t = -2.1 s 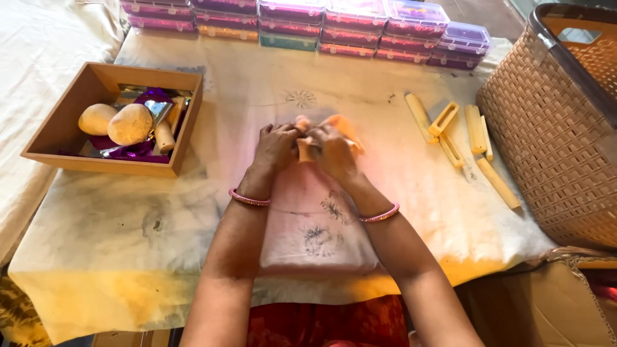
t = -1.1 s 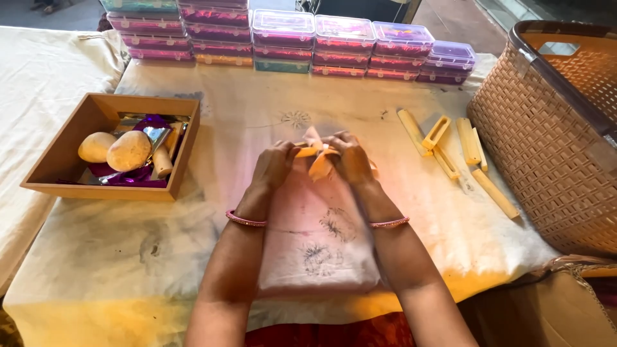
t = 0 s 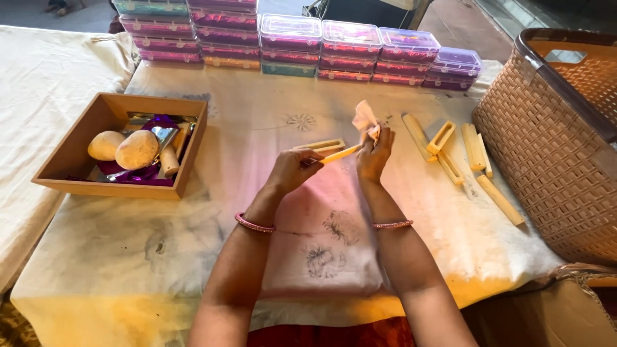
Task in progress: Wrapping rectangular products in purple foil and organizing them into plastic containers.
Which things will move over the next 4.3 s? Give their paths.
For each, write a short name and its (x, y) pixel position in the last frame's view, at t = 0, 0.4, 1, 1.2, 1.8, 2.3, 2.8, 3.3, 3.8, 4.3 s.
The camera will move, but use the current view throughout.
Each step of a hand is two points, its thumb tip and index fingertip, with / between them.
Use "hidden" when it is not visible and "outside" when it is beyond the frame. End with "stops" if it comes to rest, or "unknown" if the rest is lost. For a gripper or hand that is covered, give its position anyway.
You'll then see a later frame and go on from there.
peach wiping cloth: (367, 122) (320, 139) (323, 139) (326, 142) (337, 138) (338, 140) (339, 139) (387, 130) (410, 119) (314, 158)
yellow slotted rectangular piece: (338, 155) (320, 172) (318, 172) (318, 172) (318, 172) (318, 172) (318, 172) (318, 172) (337, 175) (321, 166)
yellow slotted rectangular piece: (320, 147) (318, 146) (315, 143) (314, 142) (311, 146) (307, 147) (314, 145) (334, 168) (338, 168) (322, 162)
left hand: (320, 163)/(322, 155) (305, 160)/(305, 147) (308, 147)/(309, 142) (310, 147)/(311, 141) (316, 156)/(317, 139) (313, 155)/(312, 137) (310, 156)/(312, 139) (307, 169)/(315, 166) (321, 180)/(322, 171) (308, 165)/(306, 155)
right hand: (371, 132)/(374, 122) (325, 147)/(327, 126) (326, 153)/(316, 138) (330, 150)/(324, 135) (326, 149)/(321, 138) (322, 149)/(317, 141) (334, 147)/(327, 139) (386, 131)/(391, 124) (399, 131)/(415, 116) (322, 166)/(313, 150)

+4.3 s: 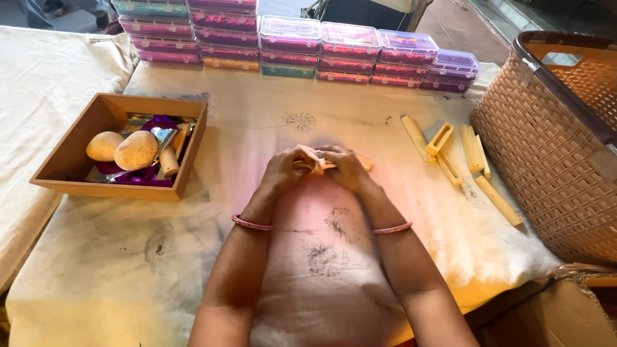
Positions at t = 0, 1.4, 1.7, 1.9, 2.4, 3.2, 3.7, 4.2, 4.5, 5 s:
peach wiping cloth: (316, 159) (292, 139) (300, 136) (335, 121) (312, 155) (322, 158) (311, 154) (333, 152) (309, 136) (354, 116)
yellow slotted rectangular piece: (326, 167) hidden (306, 173) (323, 169) (317, 168) (307, 165) (311, 164) (316, 162) (320, 159) (329, 154)
yellow slotted rectangular piece: (325, 163) (308, 123) (304, 171) (319, 166) (314, 165) (307, 162) (311, 161) (315, 159) (308, 155) (327, 151)
left hand: (311, 166)/(308, 156) (300, 143)/(310, 135) (300, 142)/(316, 140) (320, 152)/(329, 143) (306, 165)/(307, 152) (305, 171)/(302, 151) (304, 167)/(297, 130) (311, 168)/(310, 150) (307, 148)/(307, 143) (319, 150)/(330, 146)
right hand: (324, 167)/(315, 151) (304, 166)/(301, 140) (308, 160)/(306, 133) (339, 136)/(340, 122) (315, 159)/(317, 142) (325, 166)/(320, 149) (310, 166)/(301, 151) (349, 156)/(338, 145) (323, 158)/(316, 142) (357, 133)/(360, 116)

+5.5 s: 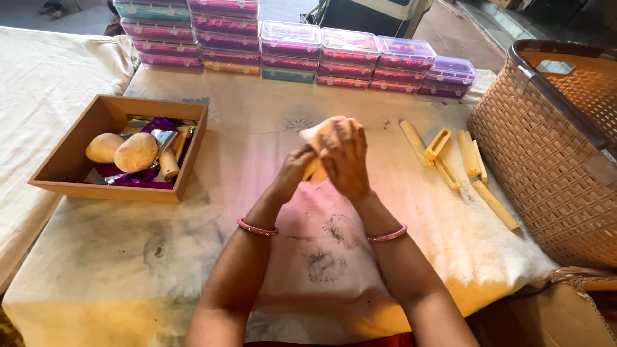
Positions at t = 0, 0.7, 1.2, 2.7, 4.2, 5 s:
peach wiping cloth: (324, 132) (305, 171) (311, 168) (346, 118) (338, 141) (306, 175)
yellow slotted rectangular piece: (316, 171) (306, 134) (294, 137) (315, 152) (331, 163) (311, 130)
yellow slotted rectangular piece: (312, 168) (302, 132) (289, 137) (312, 150) (328, 160) (305, 129)
left hand: (310, 153)/(320, 142) (298, 147)/(301, 129) (288, 139)/(293, 127) (305, 147)/(314, 141) (324, 160)/(330, 150) (301, 146)/(298, 124)
right hand: (324, 153)/(324, 136) (311, 161)/(311, 135) (300, 171)/(308, 151) (329, 146)/(331, 129) (342, 141)/(337, 138) (310, 161)/(309, 153)

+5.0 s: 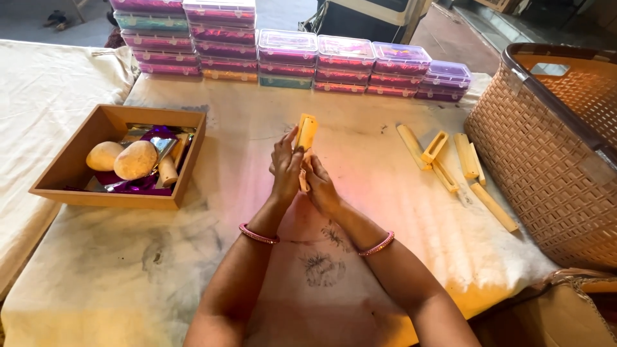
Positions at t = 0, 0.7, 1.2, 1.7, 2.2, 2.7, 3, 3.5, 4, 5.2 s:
peach wiping cloth: (305, 179) (325, 158) (322, 167) (325, 173) (319, 163) (330, 152) (332, 159) (303, 154) (346, 160) (310, 160)
yellow slotted rectangular piece: (308, 135) (310, 171) (305, 170) (310, 169) (306, 192) (312, 161) (312, 188) (297, 190) (325, 173) hidden
yellow slotted rectangular piece: (303, 134) (310, 167) (305, 166) (310, 166) (303, 190) (309, 159) (309, 186) (294, 189) (321, 170) hidden
left hand: (299, 151)/(296, 129) (305, 169)/(298, 161) (301, 176)/(299, 163) (308, 174)/(308, 160) (307, 173)/(312, 155) (309, 152)/(313, 140) (319, 161)/(323, 155) (298, 153)/(309, 146) (326, 165)/(332, 159) (307, 183)/(303, 171)
right hand: (308, 165)/(307, 158) (325, 167)/(317, 154) (319, 171)/(316, 151) (317, 173)/(314, 154) (319, 159)/(322, 146) (344, 146)/(344, 132) (339, 149)/(334, 142) (301, 178)/(302, 146) (358, 140)/(350, 143) (310, 173)/(311, 154)

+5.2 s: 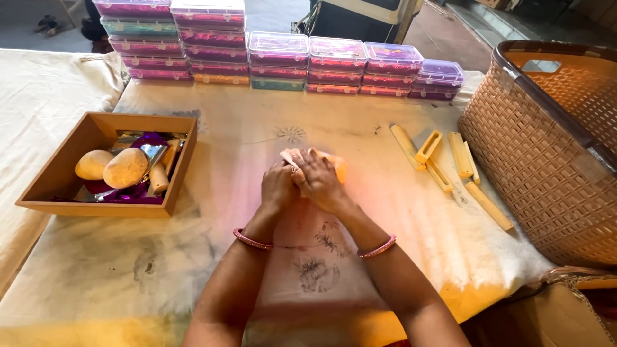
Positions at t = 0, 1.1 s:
peach wiping cloth: (307, 160) (300, 148)
left hand: (304, 183)/(300, 172) (297, 160)/(312, 162)

